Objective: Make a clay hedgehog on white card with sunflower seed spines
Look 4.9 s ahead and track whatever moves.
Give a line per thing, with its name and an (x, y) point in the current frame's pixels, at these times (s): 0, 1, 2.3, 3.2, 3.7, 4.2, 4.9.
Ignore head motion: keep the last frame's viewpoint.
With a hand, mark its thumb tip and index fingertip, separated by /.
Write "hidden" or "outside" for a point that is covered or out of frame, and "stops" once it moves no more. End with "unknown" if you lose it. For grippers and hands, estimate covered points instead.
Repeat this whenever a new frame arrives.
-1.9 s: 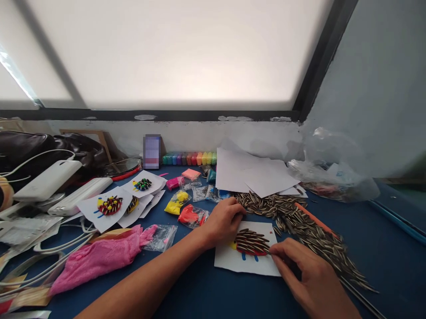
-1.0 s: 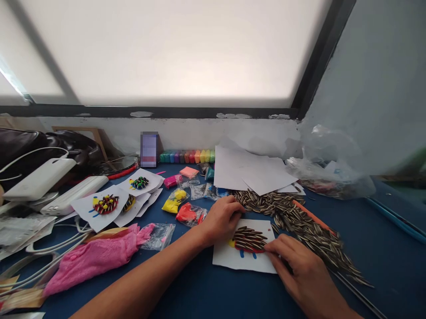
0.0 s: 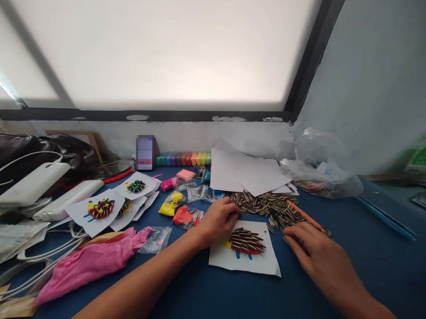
white card with clay hedgehog: (243, 247) (243, 247) (245, 262) (241, 247) stops
striped sunflower seed: hidden hidden (267, 225) (251, 254) stops
left hand: (236, 214)/(240, 217) (236, 220)/(236, 224) (239, 229)/(239, 232) (235, 220)/(236, 224) stops
right hand: (287, 234)/(282, 237) (280, 221)/(274, 224) (271, 226)/(271, 234) (265, 255)/(256, 259) (263, 253)/(256, 258) (260, 252)/(254, 257) (257, 251)/(253, 261)

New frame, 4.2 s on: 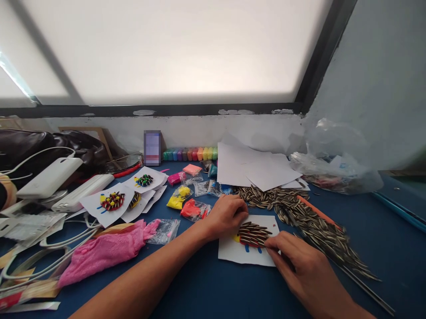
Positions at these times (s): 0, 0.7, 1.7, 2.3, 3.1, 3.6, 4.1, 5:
left hand: (244, 213)/(244, 217) (243, 213)/(244, 217) (244, 213)/(244, 218) (243, 207)/(248, 206) (274, 280)/(258, 219) (271, 279)/(260, 221) (262, 265)/(253, 207) (221, 218)/(236, 202)
right hand: (270, 246)/(264, 251) (268, 245)/(263, 254) (287, 234)/(283, 240) (285, 237)/(275, 236) (284, 244)/(267, 228) (285, 245)/(267, 228) (286, 242)/(270, 224) (300, 229)/(276, 213)

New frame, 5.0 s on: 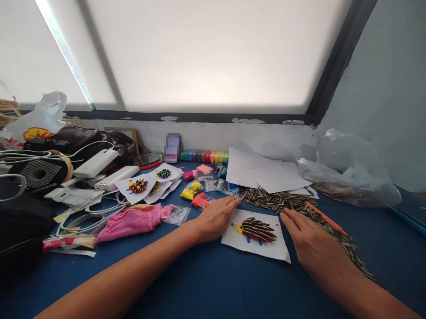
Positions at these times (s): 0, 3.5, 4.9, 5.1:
small plastic bag of blue clay: (233, 189) (249, 176) (258, 190) (259, 194)
left hand: (227, 212)/(242, 200) (241, 180)/(243, 184) (263, 192)/(259, 195) (259, 195)/(260, 199)
right hand: (302, 228)/(280, 214) (277, 250)/(271, 240) (263, 189)/(258, 190) (261, 193)/(261, 199)

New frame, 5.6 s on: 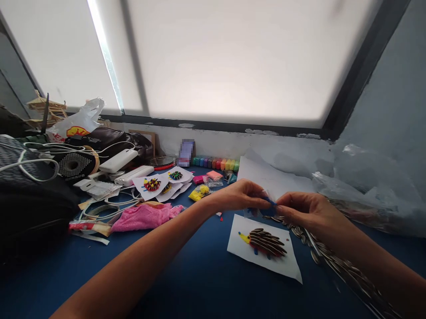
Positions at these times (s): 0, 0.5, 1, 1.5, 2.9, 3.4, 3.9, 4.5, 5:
small plastic bag of blue clay: (269, 207) (267, 207) (267, 210) (267, 212) (254, 205) (238, 194) (243, 215) stops
tiny piece of blue clay: hidden hidden hidden hidden (282, 198) (272, 202) (276, 197) (280, 201) (275, 197)
left hand: (274, 208)/(272, 212) (269, 207)/(270, 211) (271, 204)/(267, 215) (278, 205)/(273, 213) (263, 200)/(263, 203) (242, 198)/(245, 183) (278, 190)/(282, 202) (285, 199)/(279, 201) (279, 194)/(271, 201)
right hand: (271, 209)/(274, 215) (272, 204)/(270, 201) (274, 207)/(263, 201) (274, 206)/(271, 208) (282, 201)/(281, 200) (273, 204)/(271, 208) (276, 199)/(272, 196) (274, 201)/(274, 192) (277, 195)/(273, 192)

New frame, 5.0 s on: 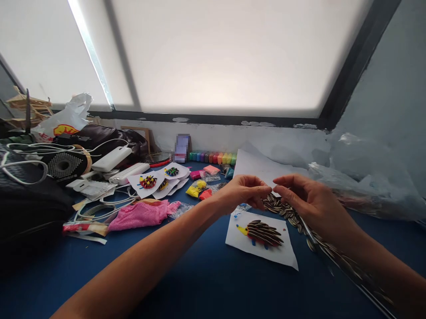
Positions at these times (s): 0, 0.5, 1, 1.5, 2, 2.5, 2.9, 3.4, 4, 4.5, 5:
small plastic bag of blue clay: (240, 210) hidden hidden hidden (241, 208) (240, 209) (239, 210) (240, 204) (235, 196) (231, 189) (231, 189)
tiny piece of blue clay: (272, 189) (273, 191) (272, 190) (273, 189) (274, 189) (271, 189) (273, 191) (269, 204) (279, 217) (275, 218) (263, 218)
left hand: (275, 186)/(268, 193) (281, 187)/(285, 204) (276, 178)/(293, 202) (273, 178)/(290, 197) (277, 189)/(275, 193) (276, 187)/(277, 201) (270, 177)/(283, 200) (238, 200)/(242, 191) (242, 195)/(248, 195) (246, 243)/(258, 216) (250, 246)/(260, 220)
right hand: (274, 187)/(269, 184) (272, 192)/(266, 190) (272, 192)/(271, 186) (273, 191)/(271, 183) (276, 188)/(272, 183) (271, 192)/(268, 190) (274, 191)/(273, 192) (268, 203)/(269, 210) (277, 217)/(279, 225) (273, 218)/(275, 224) (265, 216)/(262, 221)

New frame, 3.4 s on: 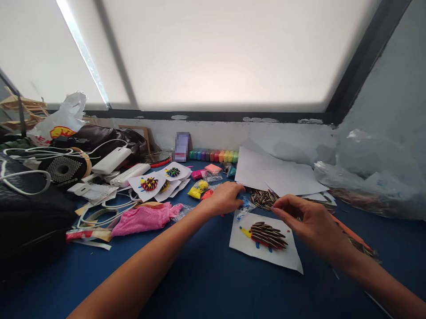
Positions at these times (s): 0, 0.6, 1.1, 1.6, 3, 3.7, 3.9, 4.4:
small plastic bag of blue clay: (243, 206) (237, 197) (234, 190) (234, 190) (234, 190) (237, 194) (237, 189) (286, 190)
tiny piece of blue clay: (273, 207) (284, 221) (279, 222) (267, 221) (268, 225) hidden hidden hidden
left hand: (240, 201)/(244, 191) (244, 196)/(250, 196) (249, 247)/(261, 217) (254, 250)/(263, 222) (251, 248)/(262, 223) (230, 199)/(232, 201) (230, 190)/(231, 196) (291, 182)/(282, 187)
right hand: (272, 208)/(273, 214) (282, 222)/(283, 229) (277, 222)/(279, 227) (269, 220)/(266, 224) (281, 229)/(269, 224) (302, 221)/(289, 220) (304, 222)/(290, 220) (290, 199)/(295, 200)

